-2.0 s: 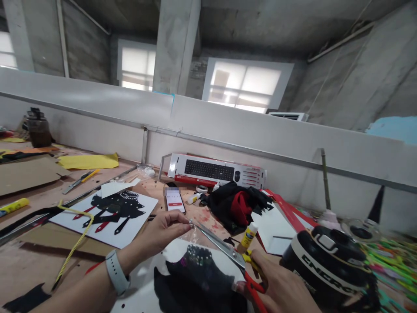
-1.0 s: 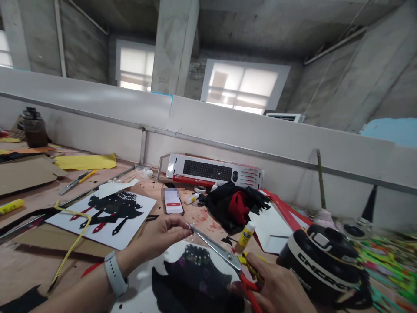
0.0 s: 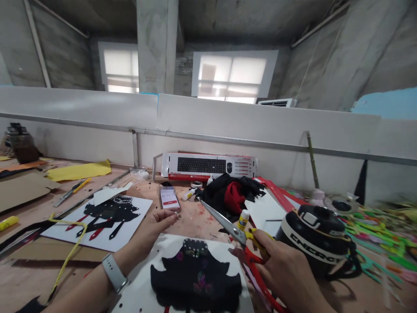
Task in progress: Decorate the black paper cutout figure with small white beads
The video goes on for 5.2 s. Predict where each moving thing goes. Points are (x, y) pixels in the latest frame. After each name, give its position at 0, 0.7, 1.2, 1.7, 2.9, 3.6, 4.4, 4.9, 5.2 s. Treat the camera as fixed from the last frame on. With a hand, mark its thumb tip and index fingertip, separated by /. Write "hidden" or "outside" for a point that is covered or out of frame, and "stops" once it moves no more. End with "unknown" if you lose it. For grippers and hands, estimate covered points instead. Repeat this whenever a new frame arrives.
scissors with red and yellow handles: (245, 243) (239, 249) (232, 253) (228, 253) (228, 270) (247, 245) (242, 243) (239, 241) (239, 241)
pink tweezers: (255, 285) (255, 285) (255, 285) (255, 285) (255, 285) (255, 285) (255, 285) (230, 257) (215, 307)
clear strip of white beads: (179, 218) (171, 225) hidden hidden hidden hidden hidden hidden (166, 227)
left hand: (178, 215)/(177, 216) (174, 219)/(167, 211) (169, 199)/(179, 210) (166, 201)/(184, 217) (167, 202)/(182, 222) (164, 207)/(177, 217) (166, 209)/(179, 219) (179, 214)/(184, 218) (205, 266)/(203, 234)
right hand: (244, 242)/(251, 244) (234, 249)/(246, 252) (229, 255)/(240, 257) (228, 257)/(236, 257) (222, 287)/(235, 288) (261, 257)/(257, 249) (253, 274)/(252, 274) (233, 269)/(237, 268) outside/(219, 307)

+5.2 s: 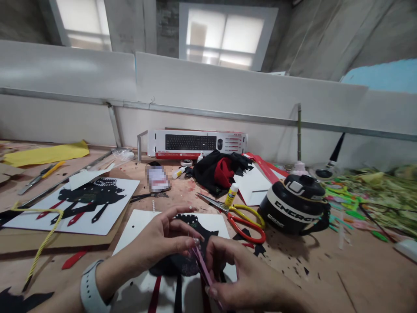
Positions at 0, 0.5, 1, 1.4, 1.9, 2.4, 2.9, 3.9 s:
pink tweezers: (206, 273) (204, 279) (218, 265) (246, 254) (244, 263) (246, 264) stops
left hand: (196, 239)/(194, 209) (194, 236)/(194, 207) (196, 234)/(196, 215) (197, 234)/(199, 225) (198, 240)/(203, 231) (198, 241)/(203, 233) (198, 240)/(202, 234) (194, 240)/(200, 242)
right hand: (215, 297)/(210, 273) (207, 251)/(208, 244) (205, 263)/(196, 246) (224, 240)/(217, 230) (217, 248)/(209, 237) (218, 250)/(208, 237) (217, 251)/(206, 240) (217, 249)/(207, 241)

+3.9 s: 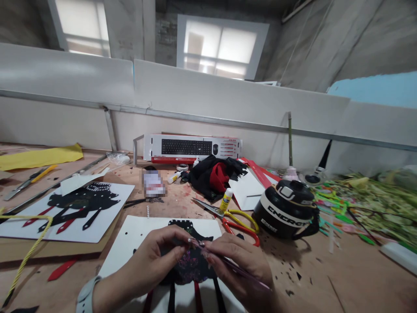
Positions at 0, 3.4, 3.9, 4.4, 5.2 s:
pink tweezers: (233, 265) (196, 233) stops
right hand: (210, 255)/(200, 247) (182, 231)/(178, 230) stops

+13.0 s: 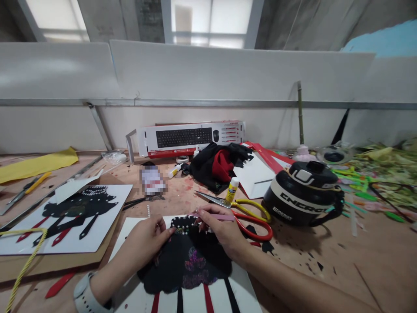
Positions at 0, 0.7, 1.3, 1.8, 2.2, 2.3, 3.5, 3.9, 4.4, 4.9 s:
pink tweezers: (215, 217) (225, 203) (217, 208) (211, 201) (230, 222) (233, 232) (250, 212) (263, 223) (254, 222) (285, 211)
white sheet with black cutout figure: (182, 278) (182, 278) (182, 278) (182, 278) (184, 281) (182, 283) (175, 259) (180, 236) (176, 230) (166, 239)
left hand: (172, 226)/(163, 235) (169, 213)/(161, 223) (167, 271)/(170, 223) (166, 267)/(170, 216) (163, 272)/(170, 222) (158, 288)/(172, 226) (129, 187)/(130, 175) (126, 177)/(133, 174) (148, 202)/(146, 198) (146, 207)/(145, 205)
right hand: (196, 210)/(196, 214) (207, 196)/(203, 201) (201, 202)/(194, 200) (199, 193)/(192, 195) (213, 215)/(208, 210) (217, 230)/(213, 215) (235, 207)/(231, 196) (244, 206)/(236, 200) (231, 211)/(225, 208) (282, 193)/(254, 185)

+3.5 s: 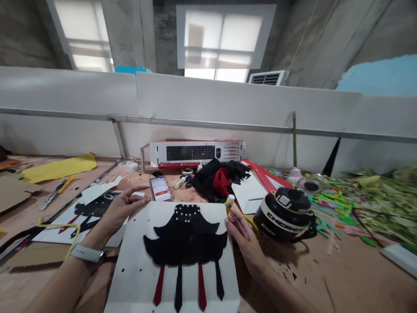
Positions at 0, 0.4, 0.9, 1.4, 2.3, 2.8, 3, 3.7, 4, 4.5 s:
pink tweezers: (239, 226) (247, 236) (242, 234) (263, 228) outside outside outside outside outside outside
white sheet with black cutout figure: (179, 258) (184, 241) (181, 236) (171, 243) (172, 249) (172, 253) (173, 252) (174, 245) (174, 241) hidden
left hand: (150, 199)/(148, 188) (150, 193)/(151, 188) (160, 211)/(158, 207) (158, 214)/(156, 212) unknown
right hand: (228, 221)/(226, 211) (234, 222)/(229, 216) (225, 224)/(221, 221) (260, 215)/(244, 206) outside outside outside outside outside outside

